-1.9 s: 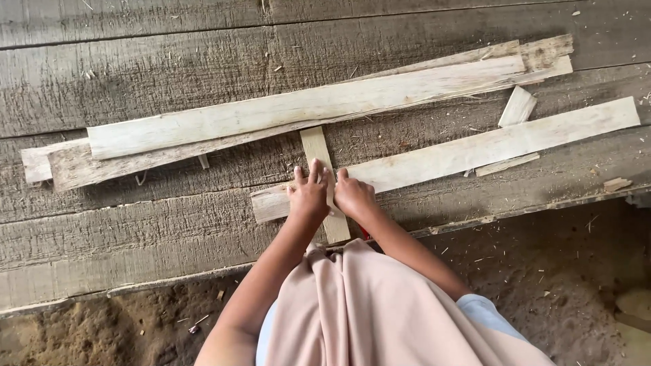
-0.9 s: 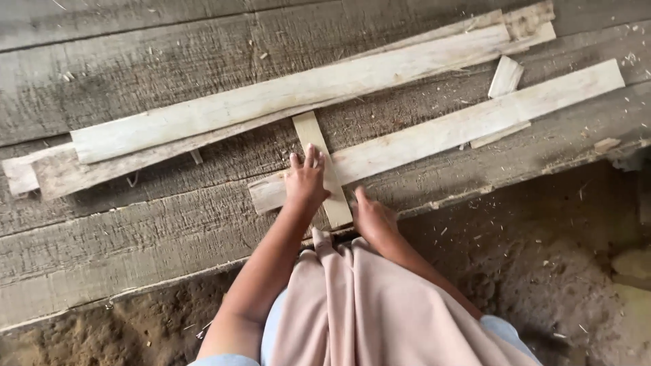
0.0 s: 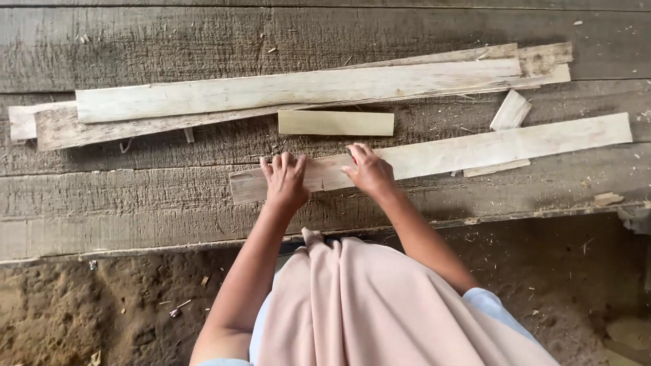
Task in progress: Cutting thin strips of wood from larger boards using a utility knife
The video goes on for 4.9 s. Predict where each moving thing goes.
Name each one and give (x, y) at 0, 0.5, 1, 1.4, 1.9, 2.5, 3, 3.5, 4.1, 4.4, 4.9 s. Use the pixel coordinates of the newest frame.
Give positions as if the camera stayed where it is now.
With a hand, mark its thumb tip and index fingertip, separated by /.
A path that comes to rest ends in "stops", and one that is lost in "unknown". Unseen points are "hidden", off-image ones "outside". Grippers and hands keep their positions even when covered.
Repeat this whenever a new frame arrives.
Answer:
red utility knife: hidden (372, 171) (355, 160) (348, 162) (361, 166) (334, 189) (334, 189) (335, 217) (330, 201) (324, 211) (345, 227)
long pale wood strip: (453, 155) (460, 160) (456, 163) (466, 163) (461, 157) (465, 148) (465, 148) (465, 148) (480, 153) (475, 159) (393, 162)
short rectangular wood offcut: hidden hidden hidden hidden (272, 166) (277, 165) (277, 165) (277, 165) (274, 139) (270, 142) (276, 140)
left hand: (293, 188)/(303, 158) (320, 170)/(320, 169) (320, 170)/(318, 172) (316, 173)/(317, 172) (310, 171)/(310, 150) (312, 179)/(306, 144) (309, 177)/(305, 145) (316, 178)/(309, 145) (338, 165)/(347, 146) (334, 170)/(339, 151) (258, 122)/(255, 143)
right hand: (346, 168)/(349, 147) (348, 169)/(359, 170) (345, 169)/(355, 169) (337, 168)/(347, 166) (352, 155)/(355, 149) (325, 162)/(329, 164) (320, 160)/(329, 158) (329, 183)/(335, 178) (318, 202)/(317, 202) (331, 215)/(326, 206) (348, 169)/(349, 152)

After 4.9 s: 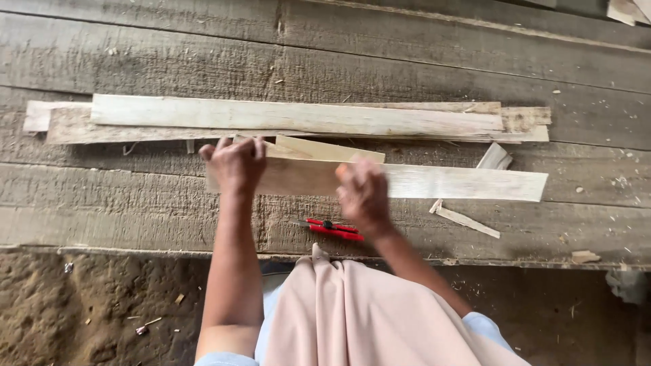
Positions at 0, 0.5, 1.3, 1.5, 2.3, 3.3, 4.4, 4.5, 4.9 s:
long pale wood strip: (378, 180) (278, 190) (172, 184) (179, 189) (110, 224) (21, 209) outside stops
left hand: (261, 137)/(255, 155) (251, 184)/(252, 165) (208, 205)/(195, 168) (202, 215)/(198, 177) (211, 209)/(197, 180) (139, 209)/(134, 190) (99, 206)/(90, 200) (100, 205)/(83, 196) (102, 204)/(84, 197)
right hand: (338, 184)/(339, 168) (318, 184)/(315, 160) (248, 206)/(239, 166) (267, 210)/(258, 180) (230, 245)/(221, 205) (172, 232)/(161, 195) (149, 222)/(141, 196) (149, 222)/(144, 196) (149, 219)/(139, 200)

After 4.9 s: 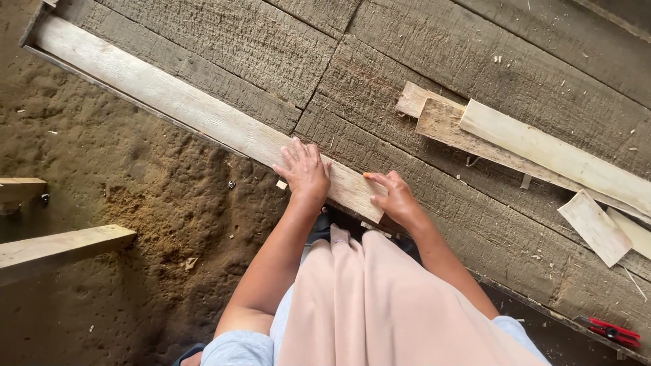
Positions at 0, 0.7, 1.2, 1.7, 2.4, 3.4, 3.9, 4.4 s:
long pale wood strip: (211, 116) (209, 117) (226, 141) (258, 195) stops
short rectangular wood offcut: (595, 227) (595, 227) (595, 227) (595, 227) (524, 229) (541, 208) (538, 204) (554, 209)
long whitish strip with pinkish end: (570, 160) (570, 160) (570, 160) (570, 160) (534, 192) (543, 171) (555, 171) (533, 165)
long mottled brown wood strip: (541, 173) (541, 173) (541, 173) (541, 173) (543, 174) (551, 185) (524, 151) (524, 151)
left hand: (328, 164)/(309, 149) (331, 173)/(309, 147) (331, 180)/(312, 130) (454, 196)/(455, 177) (493, 180)/(501, 160) (528, 162)/(529, 150) (520, 158)/(515, 151) (510, 156)/(505, 150)
right hand: (373, 201)/(367, 176) (371, 207)/(371, 181) (374, 213)/(370, 188) (499, 212)/(506, 195) (522, 226)/(526, 219) (528, 219)/(534, 201) (531, 213)/(543, 188) (579, 214)/(566, 198)

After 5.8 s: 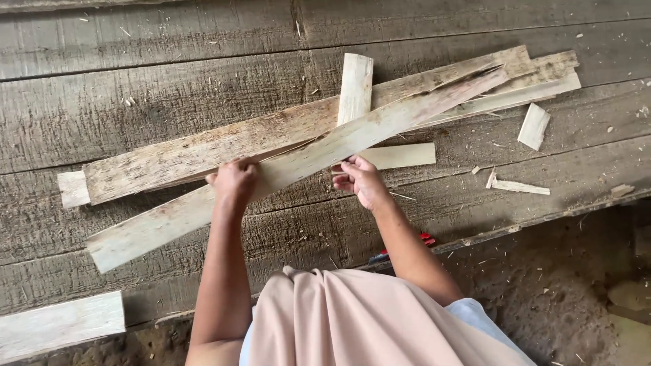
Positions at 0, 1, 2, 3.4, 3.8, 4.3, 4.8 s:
red utility knife: (409, 246) (426, 242) (500, 188) (512, 192) (476, 153) (443, 121) (435, 172)
short tan wooden guide: (387, 157) (436, 152) (451, 186) (437, 174) (434, 177) (427, 163) (434, 176)
long whitish strip with pinkish end: (305, 161) (310, 155) (350, 168) (354, 197) stops
long mottled brown wood strip: (305, 122) (305, 122) (305, 122) (305, 122) (305, 122) (335, 100) (370, 89)
long pale strip with dark knot: (427, 119) (427, 119) (427, 119) (427, 119) (382, 151) (370, 131) (362, 131)
left hand: (254, 167)/(260, 165) (371, 176)/(380, 163) (407, 168)/(401, 137) (396, 180)/(399, 166) (343, 150)/(342, 144) (345, 152)/(345, 121) (342, 147)/(340, 117)
right hand: (344, 160)/(344, 160) (408, 248)/(410, 236) (441, 184)/(435, 171) (450, 180)/(452, 169) (420, 147)/(419, 137) (404, 147)/(407, 125) (396, 195)/(382, 164)

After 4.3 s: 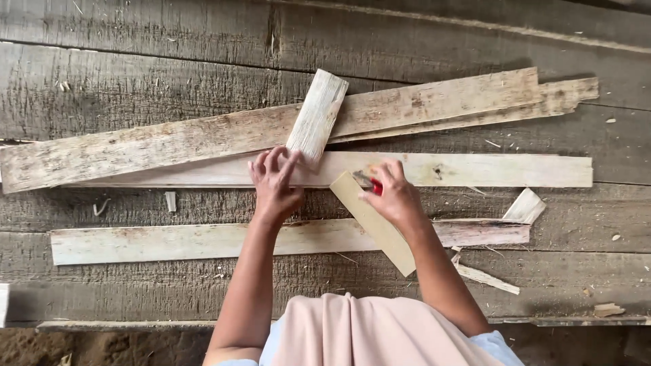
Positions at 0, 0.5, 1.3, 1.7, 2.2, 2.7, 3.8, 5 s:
red utility knife: (376, 187) (351, 243) (373, 175) (384, 172) (374, 223) (357, 191) (399, 195) (406, 171)
short tan wooden guide: (374, 223) (377, 240) (381, 226) (381, 226) (389, 228) (406, 215) (406, 215) (390, 171)
long whitish strip with pinkish end: (291, 237) (291, 237) (308, 226) (304, 237) (304, 237) (327, 145) (340, 119) (340, 119)
long pale strip with dark knot: (315, 171) (320, 164) (298, 166) (315, 164) (326, 163) (277, 179) (405, 221) (486, 250)
left hand: (295, 185)/(299, 150) (295, 178)/(296, 145) (322, 199)/(318, 209) (293, 163)/(299, 168) (301, 171)/(309, 176) (307, 184)/(308, 174) (330, 232)/(332, 227) (295, 216)/(291, 208)
right hand: (360, 194)/(372, 169) (337, 249)/(328, 209) (366, 186)/(371, 151) (374, 179)/(371, 158) (333, 224)/(335, 202) (352, 195)/(358, 195) (404, 202)/(396, 189) (395, 172)/(414, 145)

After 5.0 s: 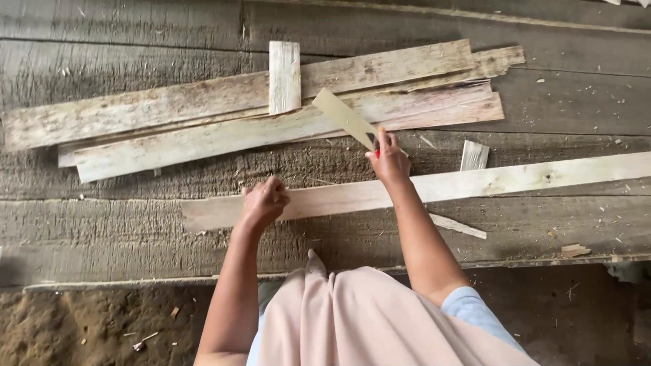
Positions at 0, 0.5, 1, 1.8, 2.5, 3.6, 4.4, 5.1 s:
red utility knife: (378, 153) (400, 185) (319, 225) (290, 246) (288, 252) (295, 259) (298, 253) (324, 252)
short tan wooden guide: (350, 122) (393, 134) (302, 207) (260, 205) (262, 204) (258, 203) (251, 224) (250, 207)
long pale strip with dark knot: (442, 187) (476, 179) (436, 173) stops
left hand: (285, 201)/(282, 195) (326, 180)/(334, 171) (278, 181)/(271, 165) (277, 201)/(278, 175) (256, 169)/(254, 145) (280, 204)/(278, 177) (272, 211)/(282, 184) (286, 224)/(285, 186)
right hand: (370, 155)/(382, 129) (372, 174)/(390, 164) (303, 234)/(320, 223) (279, 253)/(297, 225) (280, 261)/(298, 227) (279, 259)/(295, 231) (275, 258)/(303, 228) (313, 232)/(318, 229)

